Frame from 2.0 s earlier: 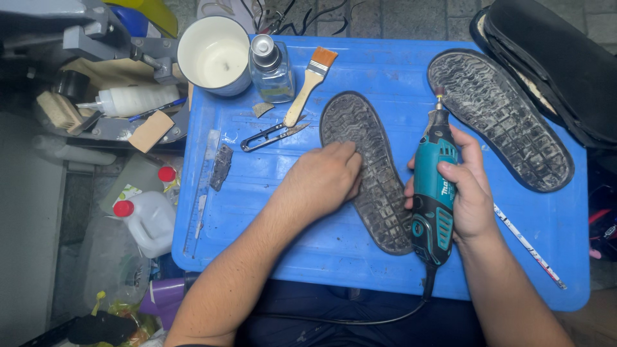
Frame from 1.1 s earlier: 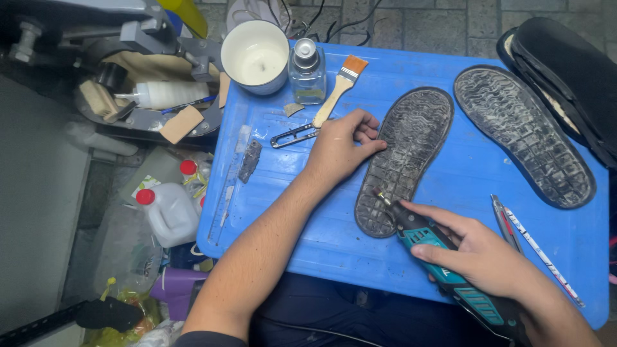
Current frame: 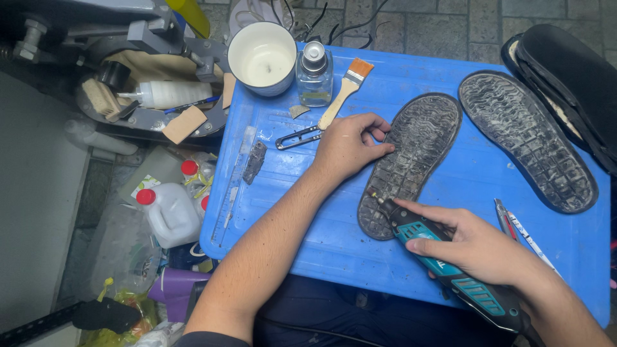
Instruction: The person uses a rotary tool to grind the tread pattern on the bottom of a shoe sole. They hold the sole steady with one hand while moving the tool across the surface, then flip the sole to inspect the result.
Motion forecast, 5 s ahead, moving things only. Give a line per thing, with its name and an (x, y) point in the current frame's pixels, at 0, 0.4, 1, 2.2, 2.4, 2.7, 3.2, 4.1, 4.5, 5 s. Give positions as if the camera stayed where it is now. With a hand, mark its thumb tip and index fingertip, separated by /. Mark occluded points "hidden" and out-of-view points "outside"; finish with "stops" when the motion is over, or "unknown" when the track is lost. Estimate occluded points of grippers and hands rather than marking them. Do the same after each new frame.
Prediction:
teal and black rotary tool: (444, 262) (457, 255) (422, 226) (419, 227) (419, 229) (425, 228) (417, 235) (447, 214) (451, 197) (486, 186)
dark treaded shoe sole: (408, 164) (412, 165) (397, 142) (395, 142) (394, 142) (394, 141) (396, 142) (396, 141) (400, 143) (417, 201)
left hand: (390, 152)/(384, 130) (375, 215)/(361, 165) (348, 223)/(358, 143) (348, 221)/(358, 143) (347, 222)/(358, 144) (347, 221)/(357, 143) (347, 221)/(357, 143) (351, 223)/(359, 138) (375, 198)/(365, 145) (390, 228)/(432, 178)
right hand: (408, 249)/(389, 207) (426, 234)/(415, 195) (387, 210)/(378, 171) (381, 215)/(370, 174) (383, 218)/(368, 175) (383, 212)/(373, 174) (377, 220)/(366, 178) (423, 198)/(408, 150) (459, 168)/(440, 150) (524, 155)/(491, 121)

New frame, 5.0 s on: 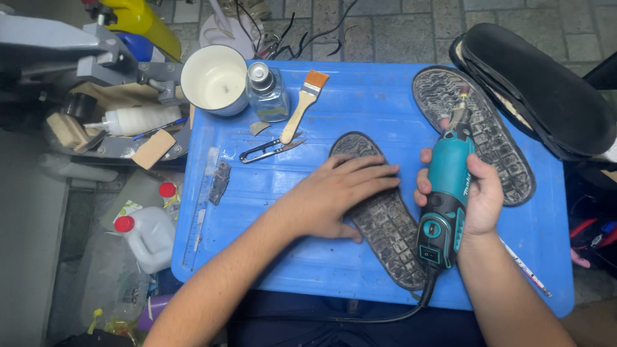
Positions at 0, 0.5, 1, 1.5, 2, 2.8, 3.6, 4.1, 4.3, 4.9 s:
teal and black rotary tool: (446, 188) (462, 189) (410, 222) (409, 219) (407, 218) (404, 220) (402, 220) (403, 220) (406, 218) (401, 222)
dark treaded shoe sole: (380, 209) (352, 187) (343, 173) stops
left hand: (358, 238)/(391, 186) (380, 227)/(341, 162) (362, 216)/(333, 147) stops
right hand: (476, 156)/(445, 124) (490, 159)/(481, 117) (389, 191)/(378, 163) (386, 183)/(375, 159) (384, 184)/(374, 161) (382, 186)/(373, 164) (381, 183)/(373, 163) (377, 189)/(369, 164) (380, 188)/(370, 165) (372, 190)/(365, 167)

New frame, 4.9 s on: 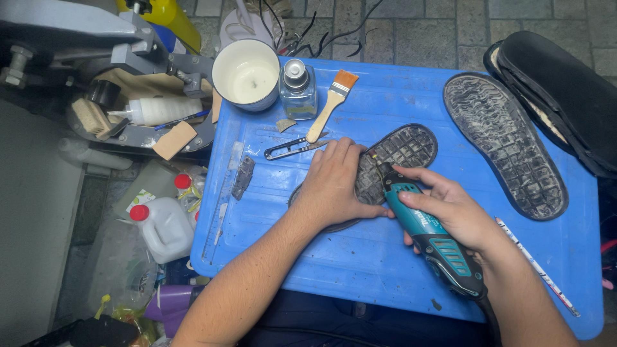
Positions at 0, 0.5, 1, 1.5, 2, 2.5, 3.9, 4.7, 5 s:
teal and black rotary tool: (427, 227) (438, 228) (431, 233) (434, 235) (433, 239) (444, 246) (426, 258) (425, 250) (425, 250)
dark treaded shoe sole: (366, 178) (366, 180) (367, 183) (367, 183) (371, 189) (382, 186) (391, 177) stops
left hand: (384, 216)/(361, 150) (358, 206)/(352, 143) (354, 179)/(356, 167) (360, 174)/(355, 163) (367, 197)/(346, 167) (363, 179)/(353, 165) (359, 185)/(353, 146) (362, 181)/(346, 147) (361, 182)/(348, 146)
right hand: (400, 193)/(391, 170) (417, 196)/(402, 168) (412, 202)/(398, 173) (415, 201)/(402, 172) (416, 207)/(402, 176) (421, 213)/(410, 178) (395, 232)/(388, 196) (396, 222)/(394, 187) (396, 223)/(394, 188)

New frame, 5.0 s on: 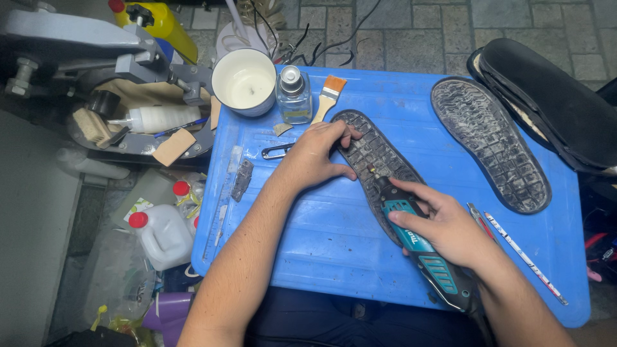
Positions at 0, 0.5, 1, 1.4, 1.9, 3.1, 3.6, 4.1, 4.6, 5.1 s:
teal and black rotary tool: (419, 245) (416, 243) (421, 238) (429, 244) (432, 236) (445, 278) (443, 272) (445, 266) (439, 269) (446, 294)
left hand: (356, 180)/(342, 146) (357, 181)/(347, 145) (356, 180)/(347, 142) (354, 179)/(355, 135) (353, 179)/(356, 135) (353, 175)/(352, 150) stops
right hand: (391, 220)/(388, 187) (386, 218)/(387, 186) (395, 214)/(396, 182) (398, 214)/(398, 186) (396, 207)/(394, 178) (415, 244)/(410, 209) (412, 242)/(415, 209) (412, 236)/(417, 203) (406, 244)/(407, 207) (411, 267)/(403, 224)

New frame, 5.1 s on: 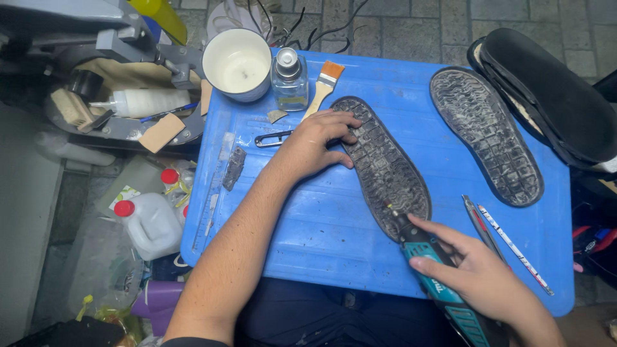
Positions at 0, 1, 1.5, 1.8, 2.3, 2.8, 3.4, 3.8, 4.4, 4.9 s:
teal and black rotary tool: (443, 287) (437, 288) (448, 274) (451, 268) (450, 271) (441, 280) (426, 181) (399, 191) (344, 180) (293, 171)
dark treaded shoe sole: (384, 169) (387, 165) (391, 164) (393, 164) (391, 165) (392, 164) (385, 172) (385, 172) (385, 172) (428, 161)
left hand: (353, 168)/(350, 142) (354, 164)/(353, 140) (357, 165)/(355, 138) (372, 193)/(378, 130) (369, 193)/(376, 130) (370, 192)/(376, 127) (415, 239)/(401, 174) (370, 265)/(372, 191) (338, 240)/(324, 180) (288, 213)/(272, 163)
right hand: (409, 260)/(402, 217) (410, 259)/(404, 215) (427, 250)/(425, 213) (426, 245)/(422, 208) (427, 245)/(422, 207) (417, 249)/(408, 213) (466, 147)/(442, 141) (439, 175)/(406, 158) (372, 169)/(359, 156) (439, 140)/(434, 134)

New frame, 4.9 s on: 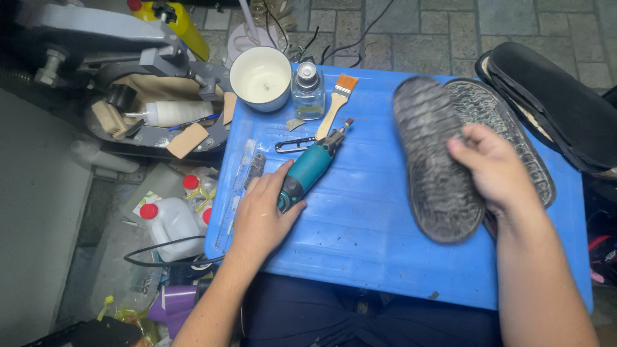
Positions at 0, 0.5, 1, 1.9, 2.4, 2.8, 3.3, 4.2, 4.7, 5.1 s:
dark treaded shoe sole: (439, 160) (412, 163) (429, 143) (537, 108) (508, 133) (431, 175) (437, 185) (425, 190) (421, 186) (430, 189)
left hand: (304, 208)/(291, 159) (314, 198)/(298, 151) (360, 182)/(358, 148) (393, 99)/(420, 84) (360, 98)/(380, 71) (424, 115)/(416, 90) (421, 126)/(434, 100) (435, 131)/(428, 123) (427, 117)/(413, 111) (431, 125)/(433, 110)
right hand: (449, 141)/(444, 136) (456, 183)/(436, 168) (449, 177)/(443, 137) (527, 149)/(513, 120) (458, 191)/(467, 155) (450, 203)/(436, 181) (445, 211)/(444, 197) (452, 153)/(453, 119) (437, 178)/(444, 117) (456, 148)/(452, 150)

